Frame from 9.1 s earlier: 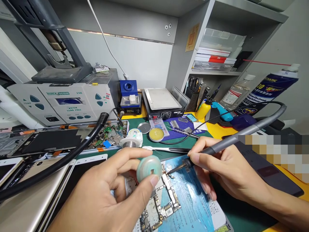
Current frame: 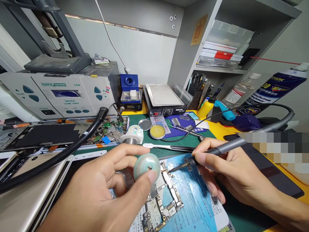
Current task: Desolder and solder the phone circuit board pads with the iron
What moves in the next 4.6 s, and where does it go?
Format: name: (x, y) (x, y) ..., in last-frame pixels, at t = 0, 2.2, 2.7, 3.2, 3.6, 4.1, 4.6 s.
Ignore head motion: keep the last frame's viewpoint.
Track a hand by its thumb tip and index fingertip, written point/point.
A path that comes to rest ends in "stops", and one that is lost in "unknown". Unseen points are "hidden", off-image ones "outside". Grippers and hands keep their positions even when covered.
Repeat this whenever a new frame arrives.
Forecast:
grey soldering iron: (217, 151) (220, 148) (219, 142) (228, 141) (232, 142) (236, 159) (250, 141)
green desoldering wick spool: (147, 168) hidden (145, 163) (146, 162) (147, 160) (135, 153) (149, 172)
right hand: (192, 153)/(197, 163) (197, 150)/(203, 161) (198, 139)/(207, 155) (204, 139)/(214, 153) (205, 145)/(218, 159) (204, 176)/(212, 185) (227, 145)/(228, 153)

